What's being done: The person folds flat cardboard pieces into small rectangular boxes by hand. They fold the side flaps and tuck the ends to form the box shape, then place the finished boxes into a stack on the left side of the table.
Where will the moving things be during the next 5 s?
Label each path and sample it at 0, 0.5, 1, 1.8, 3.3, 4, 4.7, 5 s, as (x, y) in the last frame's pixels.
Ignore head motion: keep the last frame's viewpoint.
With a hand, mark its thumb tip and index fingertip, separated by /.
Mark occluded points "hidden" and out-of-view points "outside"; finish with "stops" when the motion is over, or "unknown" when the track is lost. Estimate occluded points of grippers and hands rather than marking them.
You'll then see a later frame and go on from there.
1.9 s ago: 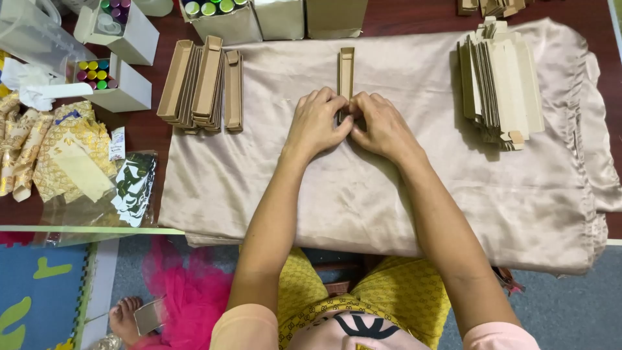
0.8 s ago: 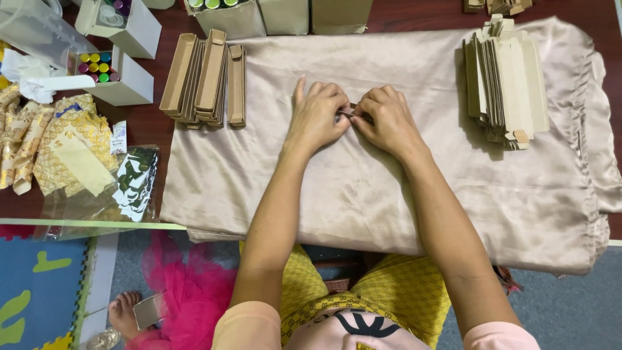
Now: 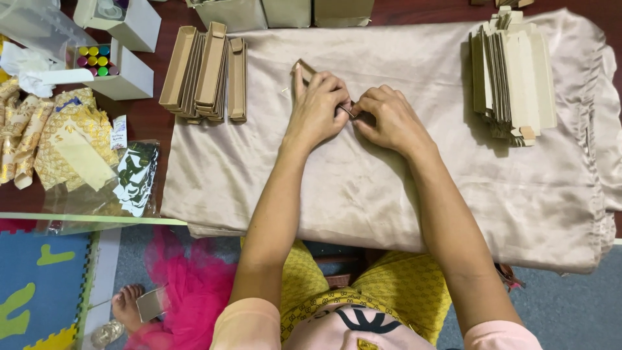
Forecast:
narrow brown cardboard tray box: (327, 91) (350, 76) (361, 96) (345, 100) (338, 80) (353, 86) (352, 102) (352, 102)
left hand: (343, 112)/(344, 110) (345, 98)/(346, 97) (343, 111)/(344, 108) (349, 108)/(348, 107) (354, 127)/(347, 113) (345, 132)/(334, 126) (335, 111)/(333, 106) (339, 109)/(340, 106)
right hand: (357, 124)/(358, 117) (361, 118)/(360, 114) (364, 103)/(369, 97) (359, 113)/(365, 109) (357, 120)/(359, 116) (364, 109)/(365, 100) (363, 113)/(369, 107) (363, 115)/(367, 110)

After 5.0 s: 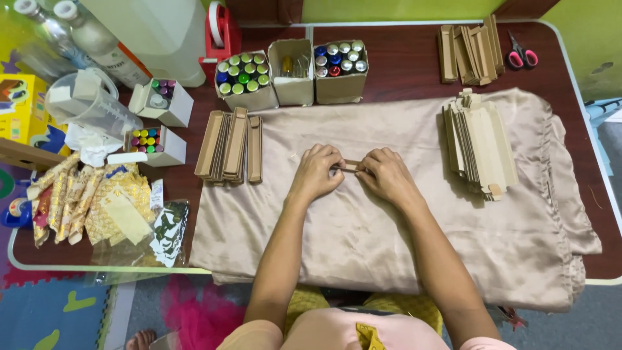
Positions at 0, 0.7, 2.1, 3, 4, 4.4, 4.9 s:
narrow brown cardboard tray box: (350, 166) (351, 164) (337, 161) (345, 160) (344, 158) (342, 159) (350, 154)
left hand: (340, 173)/(340, 170) (342, 171)/(342, 168) (350, 173)/(349, 168) (327, 168)/(322, 142) (317, 160)/(313, 153) (311, 160)/(313, 157) (324, 168)/(327, 143)
right hand: (360, 176)/(363, 171) (364, 177)/(362, 162) (361, 174)/(364, 167) (374, 165)/(374, 162) (372, 164)/(372, 161) (370, 165)/(370, 162) (378, 159)/(377, 155)

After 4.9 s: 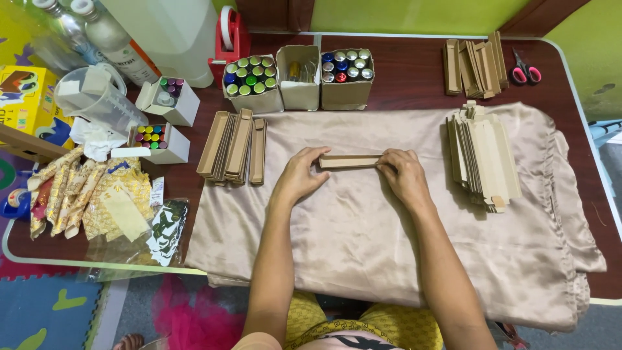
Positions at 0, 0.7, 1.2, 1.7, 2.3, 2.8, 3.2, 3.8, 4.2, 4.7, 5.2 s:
left hand: (326, 174)/(330, 149) (332, 172)/(333, 168) (332, 172)/(337, 166) (341, 176)/(341, 171) (349, 179)/(349, 173) (337, 176)/(343, 168) (327, 170)/(334, 146) (319, 164)/(315, 160) (324, 168)/(323, 161) (325, 170)/(326, 166) (337, 176)/(337, 170)
right hand: (380, 168)/(379, 164) (372, 175)/(374, 171) (367, 176)/(369, 171) (363, 177)/(366, 173) (362, 179)/(364, 174) (363, 177)/(364, 173) (365, 174)/(367, 171) (370, 172)/(371, 169) (374, 169)/(373, 165) (379, 164)/(375, 161) (372, 171)/(373, 166)

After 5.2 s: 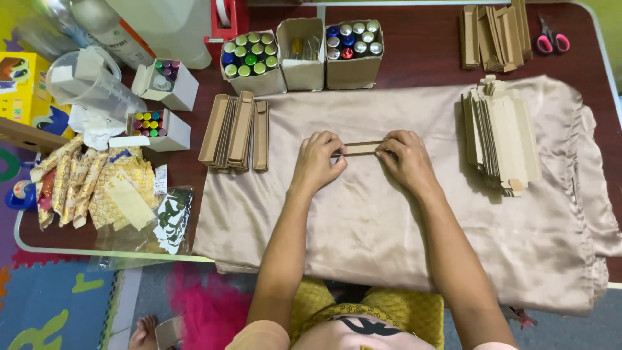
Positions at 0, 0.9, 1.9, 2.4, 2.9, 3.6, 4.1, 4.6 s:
narrow brown cardboard tray box: (361, 149) (349, 154) (368, 140) (363, 148) (356, 150) (345, 154) (356, 122) (268, 131)
left hand: (343, 161)/(343, 155) (346, 162)/(348, 160) (358, 173)/(354, 159) (345, 163)/(347, 158) (343, 158)/(344, 154) (339, 158)/(342, 157) (338, 151)/(338, 144) (301, 149)/(304, 156)
right hand: (380, 154)/(381, 149) (368, 168)/(371, 162) (360, 177)/(363, 167) (377, 155)/(376, 151) (372, 161)/(375, 155) (366, 177)/(365, 170) (358, 160)/(362, 157) (273, 163)/(275, 161)

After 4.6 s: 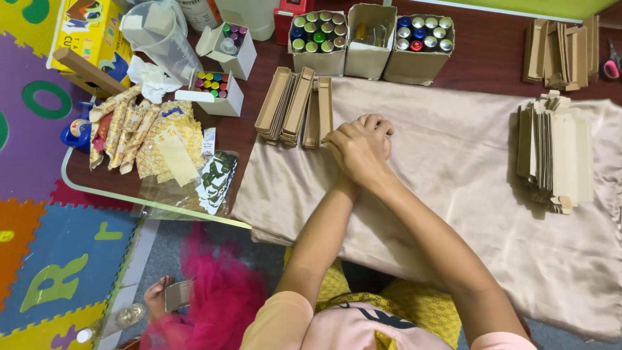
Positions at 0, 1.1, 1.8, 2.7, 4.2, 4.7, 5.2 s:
narrow brown cardboard tray box: (326, 111) (312, 113) stops
flat die-cut cardboard box blank: (570, 156) (570, 156) (558, 145) (433, 135) (416, 140) stops
left hand: (354, 134)/(357, 141) (391, 143)/(396, 136) (393, 143)/(399, 139) (398, 154)/(403, 143) (401, 161)/(403, 156) (401, 162)/(400, 157) (397, 153)/(395, 147)
right hand: (327, 143)/(330, 141) (508, 140)/(521, 131) (545, 157)/(542, 162) (427, 155)/(422, 148) (438, 150)/(449, 144) (462, 151)/(466, 151) (442, 147)/(440, 141)

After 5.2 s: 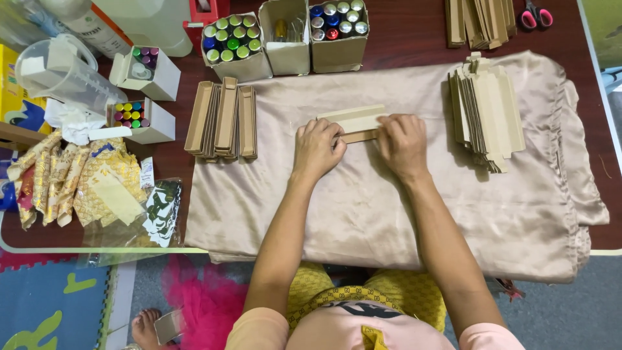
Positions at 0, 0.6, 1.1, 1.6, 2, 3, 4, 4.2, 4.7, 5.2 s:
left hand: (343, 143)/(341, 137) (334, 135)/(335, 128) (341, 138)/(339, 117) (346, 139)/(349, 129) (351, 142)/(354, 125) (350, 143)/(354, 121) (346, 141)/(352, 132) (346, 140)/(352, 132) (343, 141)/(348, 138) (345, 145)/(347, 143)
right hand: (384, 129)/(380, 123) (369, 132)/(375, 131) (375, 130)/(371, 123) (365, 131)/(363, 127) (365, 136)/(363, 119) (361, 137)/(365, 115) (402, 129)/(402, 106) (402, 125)/(402, 108) (366, 141)/(367, 137) (369, 134)/(372, 125)

